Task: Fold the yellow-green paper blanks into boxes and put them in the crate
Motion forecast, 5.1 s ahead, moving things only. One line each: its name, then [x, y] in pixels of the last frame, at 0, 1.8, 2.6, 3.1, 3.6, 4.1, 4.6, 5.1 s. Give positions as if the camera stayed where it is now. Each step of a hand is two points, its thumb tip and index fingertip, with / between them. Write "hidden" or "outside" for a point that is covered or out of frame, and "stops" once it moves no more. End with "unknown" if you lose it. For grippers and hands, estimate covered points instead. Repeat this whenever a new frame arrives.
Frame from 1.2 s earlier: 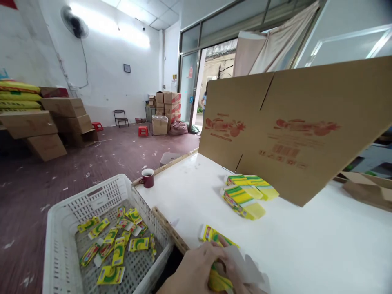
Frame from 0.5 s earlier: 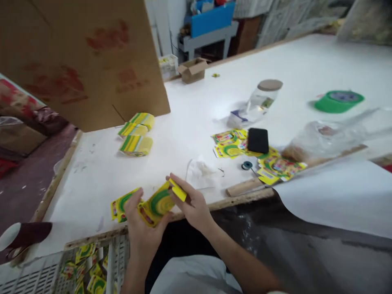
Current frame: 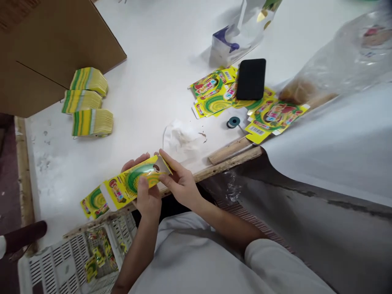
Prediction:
yellow-green paper box blank: [136, 180] [128, 195] [95, 260] [66, 293] [68, 278] [69, 264] [68, 270] [74, 257]
right hand: [157, 176]/[157, 149] [146, 193]/[147, 165] [124, 226]/[110, 206] [103, 262]/[75, 258] [103, 265]/[81, 270] [92, 246]/[76, 226] [87, 256]/[43, 263] [98, 246]/[63, 265]

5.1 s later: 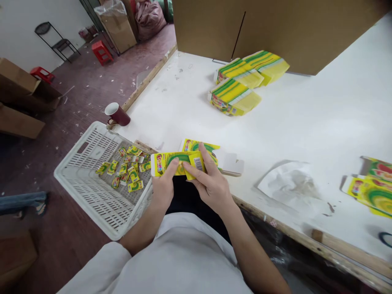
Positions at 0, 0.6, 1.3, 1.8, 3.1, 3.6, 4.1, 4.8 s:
yellow-green paper box blank: [178, 164] [182, 167] [183, 166] [180, 168] [113, 174] hidden hidden hidden
yellow-green paper box blank: [199, 147] [199, 147] [199, 147] [199, 147] hidden [189, 139] [194, 143] [205, 153]
left hand: [177, 158]/[171, 152] [178, 166]/[176, 161] [177, 163]/[174, 158] [177, 162]/[177, 158] [111, 171]/[112, 175] unknown
right hand: [192, 175]/[180, 163] [197, 177]/[188, 167] [198, 178]/[187, 167] [195, 179]/[190, 170] unknown

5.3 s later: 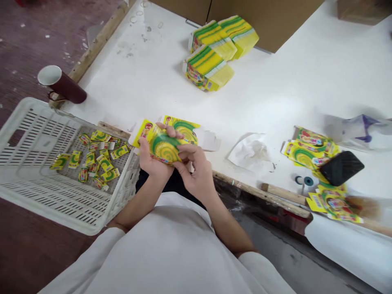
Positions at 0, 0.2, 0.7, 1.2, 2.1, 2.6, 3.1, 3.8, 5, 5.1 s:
yellow-green paper box blank: [160, 145] [154, 147] [176, 140] [188, 152] [173, 150] [171, 149] hidden hidden hidden hidden
yellow-green paper box blank: [185, 131] [185, 131] [185, 131] [185, 131] [185, 131] [185, 131] [180, 131] [140, 157] [179, 166] [176, 166]
left hand: [143, 133]/[168, 126] [126, 138]/[160, 132] [154, 145]/[156, 131] [186, 168]/[183, 135] [168, 151]/[153, 137] [163, 146]/[152, 136] [95, 149]/[72, 140] [108, 159]/[148, 136] [179, 177]/[183, 154] [177, 177]/[180, 156]
right hand: [174, 162]/[177, 149] [164, 170]/[165, 151] [197, 152]/[190, 150] [196, 157]/[205, 125] [185, 159]/[190, 136] [180, 161]/[183, 141] [192, 142]/[193, 128] [156, 179]/[160, 155] [181, 158]/[172, 136] [181, 165]/[174, 135]

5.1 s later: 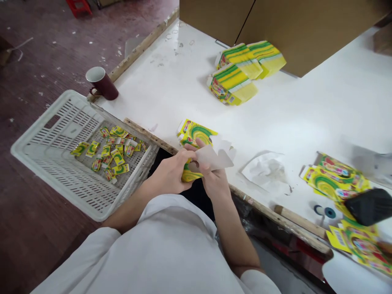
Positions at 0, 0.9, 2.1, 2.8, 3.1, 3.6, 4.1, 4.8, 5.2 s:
yellow-green paper box blank: [196, 166] [188, 154] hidden hidden hidden hidden hidden hidden hidden
yellow-green paper box blank: [199, 135] [199, 135] [177, 154] [187, 167] [202, 174] [188, 164] [186, 150] [174, 153] hidden
left hand: [191, 179]/[198, 159] [179, 147]/[173, 139] [166, 163]/[177, 136] [187, 194]/[186, 138] [195, 179]/[201, 153] [186, 175]/[187, 150] [181, 159]/[163, 133] [162, 150]/[145, 132] [116, 140]/[101, 127]
right hand: [202, 166]/[197, 138] [194, 165]/[195, 150] [184, 174]/[187, 159] [206, 172]/[195, 172] [213, 173]/[234, 139] [180, 176]/[185, 144] [194, 161]/[191, 149] [183, 164]/[194, 141] [208, 148]/[209, 136]

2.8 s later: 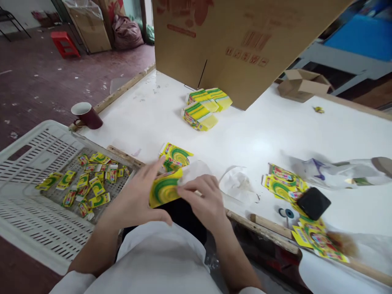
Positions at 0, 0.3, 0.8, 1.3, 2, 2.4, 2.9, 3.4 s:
yellow-green paper box blank: [168, 187] [181, 191] [170, 184] [167, 172] [157, 175] hidden hidden hidden
yellow-green paper box blank: [178, 156] [178, 156] [178, 156] [178, 156] [178, 156] [177, 156] [145, 177] [155, 174]
left hand: [170, 213]/[166, 162] [177, 198]/[180, 173] [170, 196]/[169, 171] [164, 180]/[147, 158] [146, 174]/[131, 158] [101, 167]/[87, 156] [135, 176]/[153, 170] [146, 172]/[149, 171]
right hand: [186, 189]/[176, 191] [189, 189]/[201, 160] [163, 197]/[166, 167] [175, 181]/[171, 171] [166, 185]/[174, 164] [187, 169]/[187, 158] [154, 200]/[159, 180] [170, 184]/[169, 184]

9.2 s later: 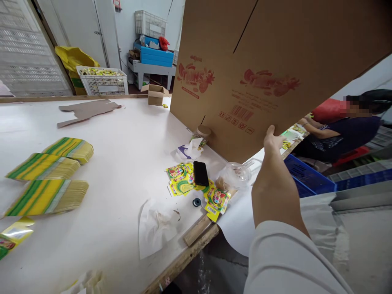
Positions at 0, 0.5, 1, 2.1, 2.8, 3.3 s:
large brown cardboard carton with red print: hidden [256, 75] [168, 175] hidden hidden hidden

